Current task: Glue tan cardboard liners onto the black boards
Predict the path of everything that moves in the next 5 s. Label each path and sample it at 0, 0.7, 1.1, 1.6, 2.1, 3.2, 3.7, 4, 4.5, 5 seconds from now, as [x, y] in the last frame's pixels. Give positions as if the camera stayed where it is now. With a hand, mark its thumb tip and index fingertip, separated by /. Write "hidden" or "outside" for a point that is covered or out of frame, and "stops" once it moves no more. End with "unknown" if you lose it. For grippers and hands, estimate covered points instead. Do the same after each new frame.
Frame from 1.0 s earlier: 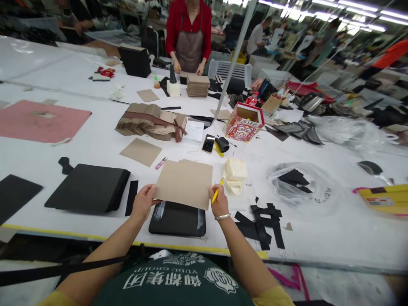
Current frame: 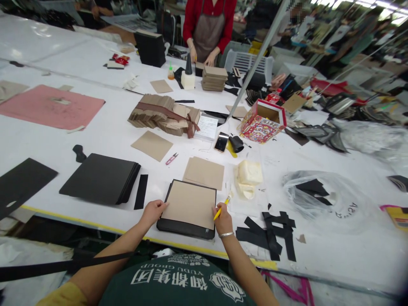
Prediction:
yellow glue brush: [221, 209] [219, 210] [219, 207] [219, 207] [206, 197] [274, 212] [275, 210] [253, 206] [269, 202] [263, 206]
left hand: [169, 203]/[164, 210] [171, 204]/[164, 211] [170, 204]/[164, 208] [170, 206]/[162, 209] [192, 209]/[193, 193] [186, 221]/[192, 209] stops
right hand: [215, 208]/[217, 207] [215, 209]/[216, 206] [214, 208]/[215, 206] [213, 209]/[214, 206] [203, 202]/[200, 198] [273, 211]/[270, 210] [278, 210]/[271, 206] [256, 203]/[257, 201] [264, 200]/[260, 200] [257, 200]/[255, 203]

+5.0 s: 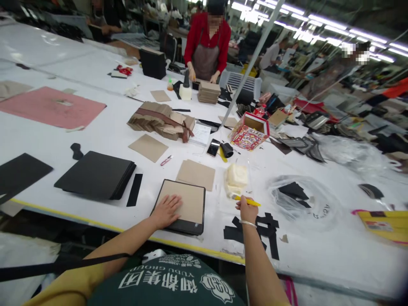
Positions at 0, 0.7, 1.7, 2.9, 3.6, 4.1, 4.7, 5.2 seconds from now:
yellow glue brush: [246, 201] hidden [247, 235] [227, 216] [210, 192] stops
black fabric strip: [255, 234] [255, 234] [259, 242] [212, 226] [182, 190] [184, 186] stops
left hand: [179, 215]/[183, 202] [178, 214]/[182, 202] [177, 217]/[181, 205] [199, 205]/[201, 206] [167, 188]/[163, 191] [166, 183]/[163, 189] stops

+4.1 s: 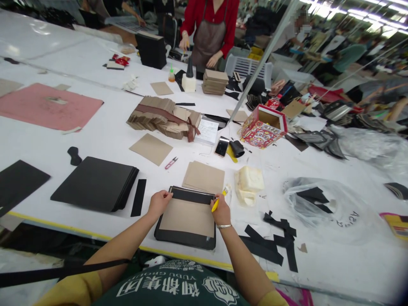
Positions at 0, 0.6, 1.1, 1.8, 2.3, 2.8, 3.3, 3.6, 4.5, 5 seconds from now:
yellow glue brush: [218, 201] [218, 201] [217, 200] [200, 202] [210, 214] [215, 220] [228, 233] [228, 229] [223, 225] [220, 227]
black board: [93, 183] [93, 183] [93, 183] [93, 183] [94, 184] [138, 201] [187, 220] stops
left hand: [172, 193]/[169, 200] [173, 194]/[169, 200] [173, 194]/[169, 200] [185, 216]/[186, 199] [82, 190]/[55, 186] unknown
right hand: [213, 201]/[215, 197] [213, 201]/[215, 197] [213, 201]/[215, 196] [198, 208]/[195, 203] [205, 215]/[205, 208] [207, 217]/[211, 211] [218, 231]/[223, 227] [219, 227]/[223, 223] [217, 224]/[218, 217] [214, 226]/[218, 217]

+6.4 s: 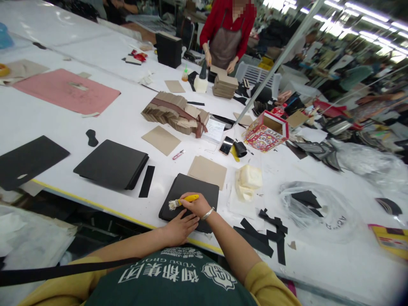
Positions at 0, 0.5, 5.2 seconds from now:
yellow glue brush: [184, 201] [198, 183] [219, 152]
tan cardboard liner: [208, 172] [208, 172] [226, 153]
left hand: [190, 241]/[200, 225] [190, 241]/[200, 226] [208, 152]/[205, 152]
right hand: [183, 200]/[180, 199] [198, 181]/[196, 182] [209, 160]/[214, 154]

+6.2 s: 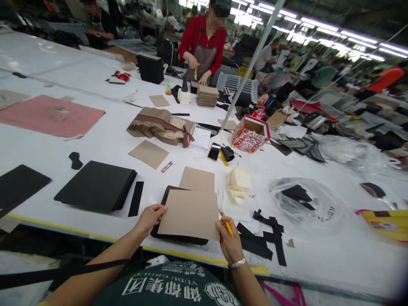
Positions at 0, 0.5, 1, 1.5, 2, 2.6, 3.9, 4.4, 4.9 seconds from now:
yellow glue brush: [211, 199] [215, 218] [213, 217] [211, 216] [211, 212] [208, 216] [211, 197] [200, 195] [184, 192]
tan cardboard liner: [191, 214] [185, 210] stops
left hand: [167, 206]/[166, 209] [165, 202]/[163, 208] [167, 202]/[163, 207] [168, 201]/[163, 207] [165, 200]/[162, 203] [166, 203]/[160, 206] [183, 224]/[190, 213] stops

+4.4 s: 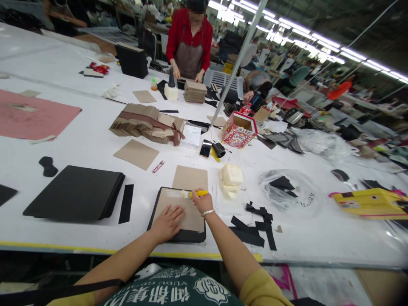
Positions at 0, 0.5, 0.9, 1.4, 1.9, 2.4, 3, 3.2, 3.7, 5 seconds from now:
yellow glue brush: [195, 194] [180, 192] [213, 199] [189, 194] [209, 197] [260, 232] [255, 225] [256, 224] [225, 220] [202, 194]
black fabric strip: [243, 225] [243, 225] [243, 225] [243, 225] [243, 225] [243, 225] [249, 222] [243, 219] [206, 224] [185, 211]
left hand: [181, 226]/[186, 213] [180, 226]/[186, 213] [181, 226]/[186, 214] [180, 226]/[186, 214] [181, 226]/[186, 214] [180, 229]/[185, 215] [182, 228]/[187, 212] [199, 224]/[202, 204] [209, 233]/[205, 235] [177, 224]/[182, 224]
right hand: [193, 192]/[193, 193] [177, 192]/[176, 191] [208, 194]/[207, 193] [186, 191]/[184, 192] [206, 193]/[206, 196] [256, 226]/[252, 224] [249, 220]/[251, 219] [248, 219]/[250, 218] [213, 223]/[220, 216] [197, 194]/[196, 194]

